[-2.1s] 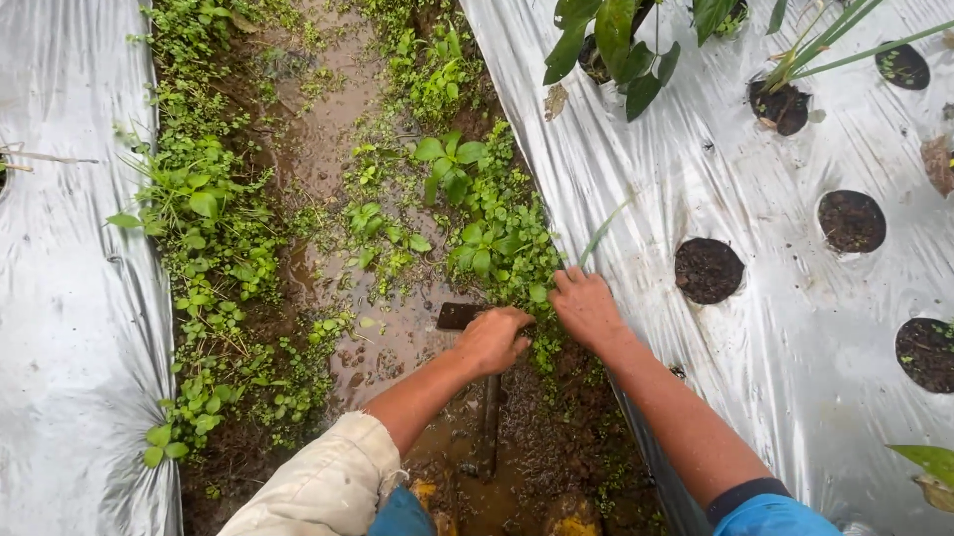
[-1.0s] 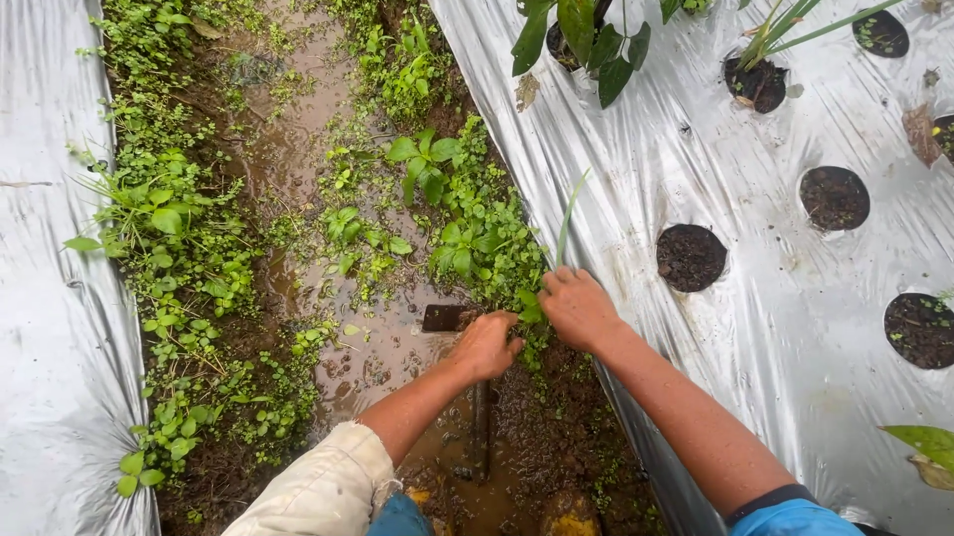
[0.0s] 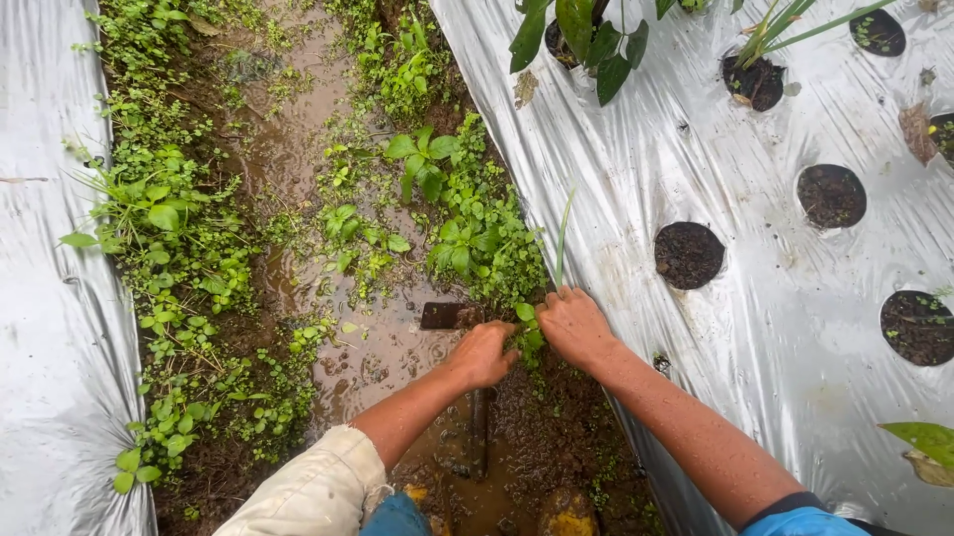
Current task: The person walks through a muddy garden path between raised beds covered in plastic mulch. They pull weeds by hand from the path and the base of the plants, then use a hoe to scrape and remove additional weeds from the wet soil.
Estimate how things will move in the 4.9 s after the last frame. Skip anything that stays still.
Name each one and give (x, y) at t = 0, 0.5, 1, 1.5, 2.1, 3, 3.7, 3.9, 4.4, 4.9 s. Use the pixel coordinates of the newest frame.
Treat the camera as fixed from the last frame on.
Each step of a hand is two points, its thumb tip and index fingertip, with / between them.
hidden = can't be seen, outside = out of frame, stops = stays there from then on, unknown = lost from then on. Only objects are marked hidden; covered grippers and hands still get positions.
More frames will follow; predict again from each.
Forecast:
long thin green onion leaf: (562, 238) (553, 249) (548, 233) (536, 260) (529, 275) (535, 262) (538, 254) (534, 261) (529, 262) (524, 273)
left hand: (513, 359)/(518, 333) (507, 364)/(512, 343) (508, 369)/(509, 343) (502, 384)/(501, 359) (497, 388)/(497, 365) (490, 390)/(493, 368) (488, 387)/(495, 365) (485, 387)/(493, 366) (475, 382)/(487, 372) (477, 381)/(484, 373)
right hand: (552, 317)/(552, 318) (541, 327)/(542, 328) (542, 310)/(541, 318) (526, 337)/(524, 334) (526, 354)/(526, 352) (519, 337)/(521, 335) (520, 323)/(522, 323) (516, 329)/(515, 328) (503, 324)/(493, 314) (499, 330)/(497, 330)

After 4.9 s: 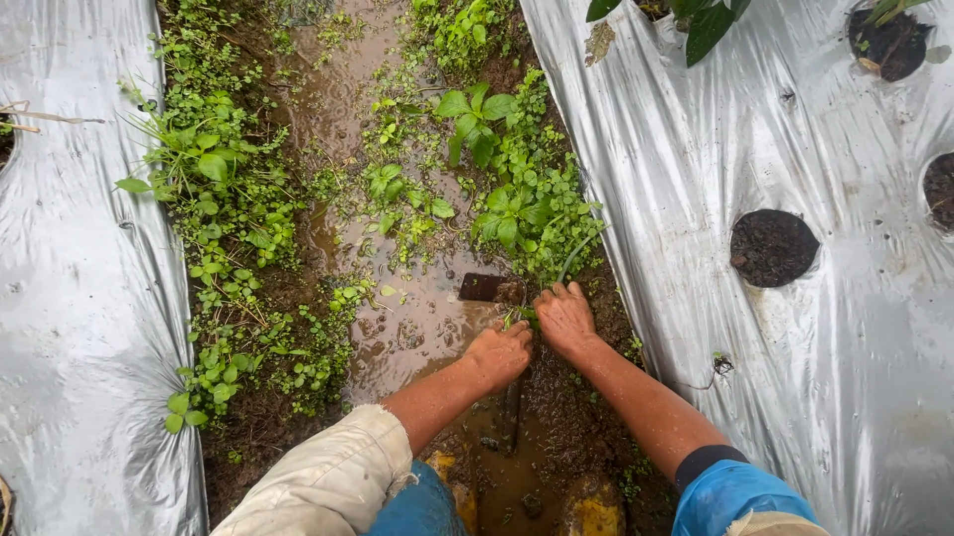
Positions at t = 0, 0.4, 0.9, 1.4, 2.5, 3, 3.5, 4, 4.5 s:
small hand hoe: (513, 387) (513, 387) (513, 387) (513, 387) (513, 387) (465, 342) (466, 352) stops
long thin green onion leaf: (575, 252) (566, 285) (563, 246) (562, 253) (567, 258) (532, 279) (529, 285) (525, 284) (534, 289)
left hand: (516, 361)/(524, 353) (516, 361)/(521, 355) (518, 358)/(523, 349) (518, 359)/(523, 351) (496, 348)/(494, 347) (458, 316)/(455, 316) (470, 338)/(479, 330) (472, 334)/(473, 329) (474, 331)/(475, 326)
right hand: (543, 310)/(540, 309) (555, 356)/(553, 353) (551, 293)/(551, 289) (549, 302)/(554, 302) (551, 323)/(562, 328) (519, 325)/(518, 316) (516, 334)/(508, 321) (517, 327)/(506, 316) (524, 341)/(517, 331)

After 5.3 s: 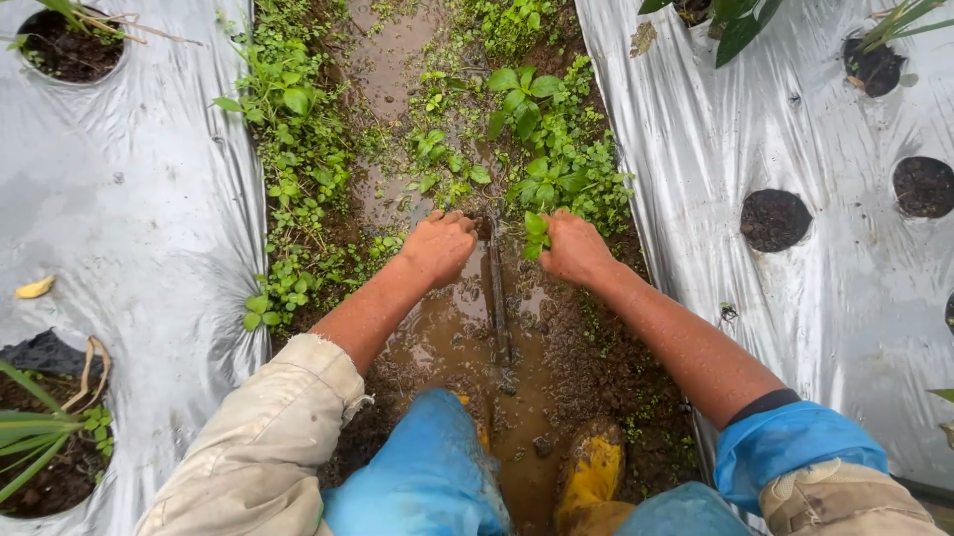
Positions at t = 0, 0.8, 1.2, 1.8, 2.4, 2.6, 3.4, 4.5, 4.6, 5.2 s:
long thin green onion leaf: hidden (467, 248) (479, 234) (494, 214) (492, 212) stops
left hand: (462, 267)/(467, 247) (419, 260)/(420, 257) (510, 223)/(512, 218) (600, 199)/(609, 178) (588, 222)/(598, 196) (579, 229)/(589, 211) (559, 243)/(562, 234) (547, 246)/(551, 236) (548, 243)/(551, 234) (570, 244)/(589, 220)
right hand: (548, 256)/(542, 239) (468, 261)/(460, 239) (549, 243)/(543, 244) (629, 191)/(625, 181) (623, 207)/(622, 207) (617, 229)/(612, 230) (624, 240)/(609, 236) (597, 230)/(596, 234) (590, 232)/(588, 234) (603, 209)/(603, 214)

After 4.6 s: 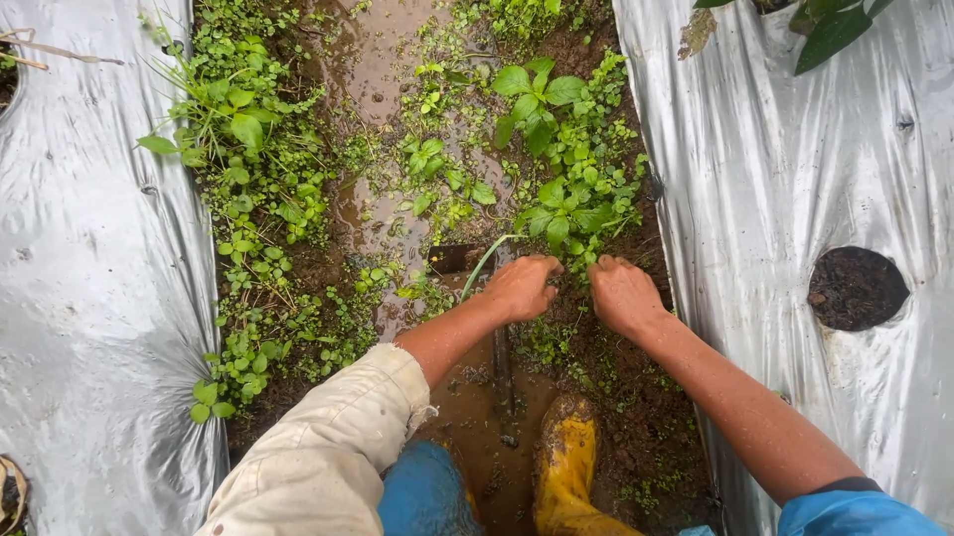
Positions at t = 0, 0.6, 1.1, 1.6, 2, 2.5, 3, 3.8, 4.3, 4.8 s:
left hand: (553, 295)/(558, 280) (578, 304)/(604, 273) (568, 297)/(583, 271) (562, 296)/(573, 271) (562, 292)/(571, 268) (563, 295)/(571, 271) (559, 297)/(565, 273) (560, 299)/(567, 268) (551, 301)/(556, 271) (555, 304)/(559, 275)
right hand: (605, 274)/(603, 274) (624, 247)/(623, 253) (618, 224)/(616, 225) (604, 232)/(597, 219) (629, 245)/(616, 236) (609, 260)/(600, 256) (623, 264)/(616, 238) (601, 263)/(599, 256) (598, 270)/(599, 269) (597, 330)/(592, 320)

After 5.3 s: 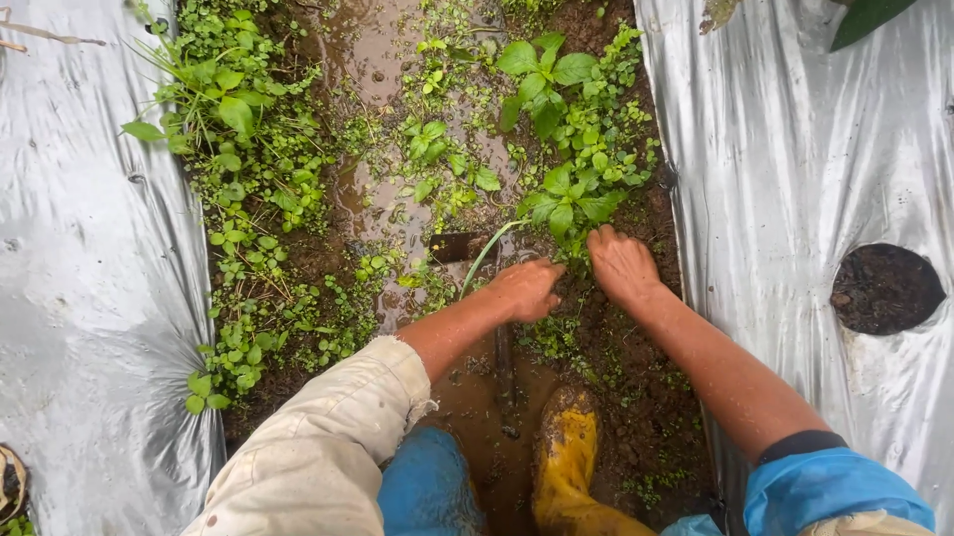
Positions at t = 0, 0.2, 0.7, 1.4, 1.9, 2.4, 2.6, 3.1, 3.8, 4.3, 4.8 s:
broad-leaved weed: (568, 199) (568, 199) (568, 199) (568, 199) (568, 199) (568, 199) (568, 199) (568, 199) (572, 194) (550, 175) (525, 202)
left hand: (554, 304)/(560, 274) (552, 302)/(556, 272) (545, 298)/(551, 269) (537, 298)/(543, 268) (537, 298)/(542, 269) (535, 300)/(540, 268) (535, 300)/(539, 269) (533, 301)/(537, 271) (543, 277)/(557, 247) (541, 227)/(544, 216) (526, 253)/(527, 242)
right hand: (605, 253)/(600, 248) (615, 276)/(607, 274) (595, 269)/(590, 254) (598, 240)/(590, 228) (592, 255)/(583, 233) (592, 304)/(593, 297) (584, 287)/(587, 252) (574, 317)/(571, 304) (598, 238)/(599, 233) (584, 258)/(577, 249) (578, 219)/(569, 214)

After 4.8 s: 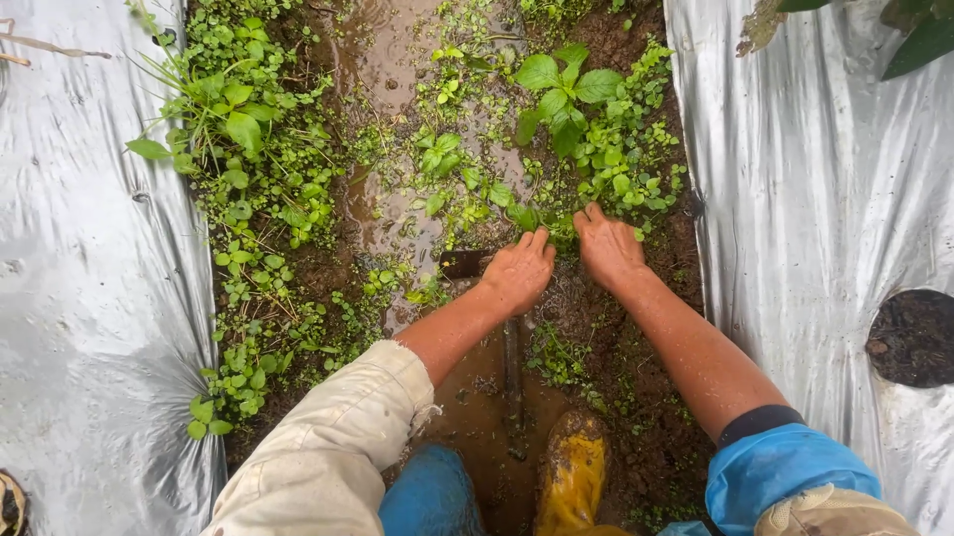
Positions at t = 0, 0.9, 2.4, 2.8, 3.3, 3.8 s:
long thin green onion leaf: hidden (501, 239) (477, 232) (476, 229) (475, 232) (470, 249)
broad-leaved weed: (540, 223) (531, 231) (510, 229) (512, 227) (527, 248) (546, 315)
left hand: (539, 272)/(540, 260) (525, 286)/(533, 270) (513, 280)/(509, 248) (513, 278)/(511, 246) (519, 284)/(521, 254) (528, 327)/(534, 296)
right hand: (594, 238)/(585, 233) (580, 261)/(580, 233) (546, 244)/(540, 238) (549, 245)/(539, 220) (569, 276)/(560, 269) (569, 355)/(568, 329)

